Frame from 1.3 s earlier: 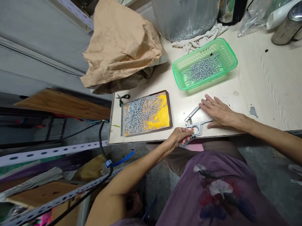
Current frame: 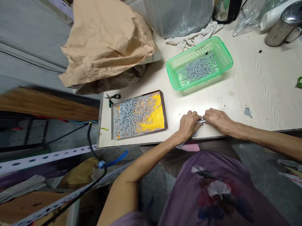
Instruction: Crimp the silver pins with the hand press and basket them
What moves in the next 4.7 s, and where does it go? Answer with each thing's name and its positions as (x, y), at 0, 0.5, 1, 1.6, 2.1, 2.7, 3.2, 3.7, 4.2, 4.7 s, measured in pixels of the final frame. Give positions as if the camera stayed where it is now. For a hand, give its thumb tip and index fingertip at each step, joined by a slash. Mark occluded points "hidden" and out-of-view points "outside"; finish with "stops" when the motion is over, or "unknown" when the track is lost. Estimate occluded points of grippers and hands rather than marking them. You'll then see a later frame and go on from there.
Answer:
silver hand press pliers: (200, 123) (190, 126) (181, 125) (181, 125) (188, 125) (192, 125) (192, 126) (194, 126) (194, 126) (199, 125)
small silver pin: hidden hidden hidden hidden (161, 114) (187, 130) (187, 131) (187, 132) (187, 132) hidden
left hand: (201, 124)/(200, 119) (210, 132)/(210, 122) (218, 158)/(220, 152) (154, 109)/(156, 110) (161, 116)/(162, 116) (187, 130)/(186, 133) (187, 133)/(187, 136) (188, 133)/(188, 135) (187, 133)/(187, 136) (201, 127)/(202, 112)
right hand: (205, 119)/(205, 121) (206, 106)/(206, 107) (186, 132)/(188, 133) (184, 67)/(182, 64) (200, 125)/(198, 124) (207, 125)/(202, 127) (204, 126)/(202, 127) (202, 128)/(195, 108) (204, 125)/(202, 116) (207, 128)/(202, 113)

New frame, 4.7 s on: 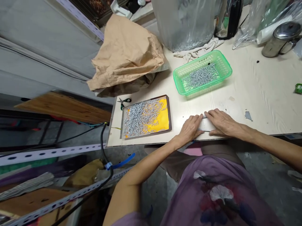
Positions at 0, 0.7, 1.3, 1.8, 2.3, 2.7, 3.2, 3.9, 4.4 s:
silver hand press pliers: (201, 126) (201, 122) (192, 122) (190, 125) (192, 120) (190, 122) (192, 120) (194, 120) (195, 121)
small silver pin: hidden hidden hidden hidden hidden hidden (164, 107) (190, 127) (190, 128)
left hand: (203, 129)/(204, 115) (204, 124)/(202, 122) (207, 135)/(205, 121) (217, 146)/(212, 127) (219, 136)/(216, 125) (162, 109)/(163, 110) (162, 108)/(164, 110) (192, 126)/(189, 129) (192, 130)/(189, 132)
right hand: (209, 130)/(205, 116) (207, 121)/(207, 121) (204, 118)/(202, 111) (188, 118)/(186, 118) (172, 108)/(173, 110) (190, 89)/(187, 89) (203, 121)/(201, 122) (208, 121)/(200, 121) (206, 122)/(202, 122)

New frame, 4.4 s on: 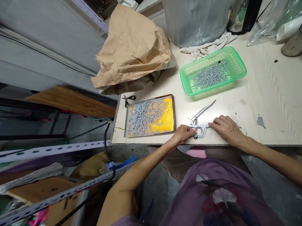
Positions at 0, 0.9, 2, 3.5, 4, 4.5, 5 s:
silver hand press pliers: (202, 126) (203, 127) (211, 123) (183, 128) (183, 128) (199, 126) (201, 127)
left hand: (197, 133)/(194, 135) (198, 134)/(194, 138) (210, 125)/(208, 122) (224, 142)/(222, 131) (168, 109)/(170, 112) (193, 130)/(193, 131) (195, 132)/(193, 136)
right hand: (213, 126)/(209, 125) (211, 127)/(207, 112) (213, 123)/(215, 121) (182, 125)/(183, 127) (203, 101)/(202, 102) (209, 127)/(209, 129) (211, 127)/(210, 129)

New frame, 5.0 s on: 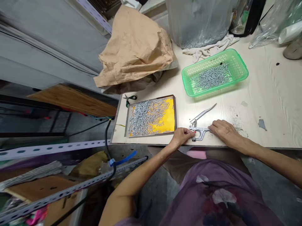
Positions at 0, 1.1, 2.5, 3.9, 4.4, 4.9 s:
silver hand press pliers: (202, 128) (205, 132) (216, 126) (184, 137) (184, 137) (197, 131)
left hand: (196, 133)/(193, 137) (196, 138)/(194, 141) (212, 130)/(211, 124) (230, 150)/(226, 134) (170, 105)/(172, 108) (171, 109)/(174, 110)
right hand: (211, 129)/(211, 131) (213, 133)/(203, 111) (215, 128)/(215, 125) (183, 137)/(182, 138) (207, 85)/(201, 79) (213, 130)/(211, 130)

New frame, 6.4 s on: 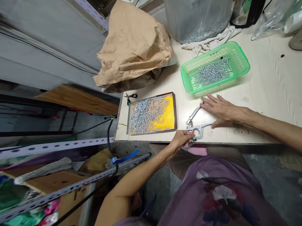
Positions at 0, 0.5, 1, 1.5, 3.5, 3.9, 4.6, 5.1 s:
silver hand press pliers: (199, 126) (198, 125) (203, 122) (207, 120) (195, 128) (195, 128) (200, 127) (204, 125)
small silver pin: (193, 133) (193, 134) hidden hidden (181, 123) hidden hidden hidden
small silver pin: hidden hidden hidden hidden hidden hidden (170, 113) (195, 130)
left hand: (195, 135)/(194, 137) (197, 133)/(193, 137) (204, 127)/(202, 115) (209, 125)/(208, 112) (222, 141)/(222, 127) (172, 113)/(172, 113) (171, 115)/(174, 115) (196, 130)/(193, 132)
right hand: (209, 126)/(198, 107) (208, 124)/(203, 112) (209, 123)/(206, 116) (213, 124)/(210, 113) (181, 118)/(175, 120) (207, 75)/(200, 69) (212, 124)/(209, 125) (220, 125)/(216, 127)

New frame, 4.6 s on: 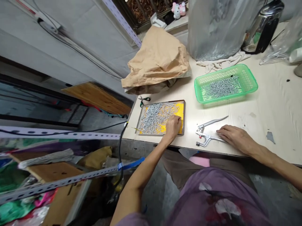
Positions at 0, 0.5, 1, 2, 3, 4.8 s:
silver hand press pliers: (209, 135) (211, 134) (211, 134) (210, 135) (215, 134) (206, 129)
small silver pin: (180, 119) (202, 137) (202, 139) (202, 141) hidden hidden
left hand: (180, 120)/(182, 121) (203, 137)/(200, 139) (205, 139)/(201, 142) (206, 142)/(202, 145) (215, 139)/(216, 125) (222, 146)/(220, 136)
right hand: (220, 134)/(216, 134) (226, 136)/(222, 138) (227, 136)/(224, 137) (221, 139)/(214, 117) (220, 136)/(218, 128) (195, 136)/(196, 138)

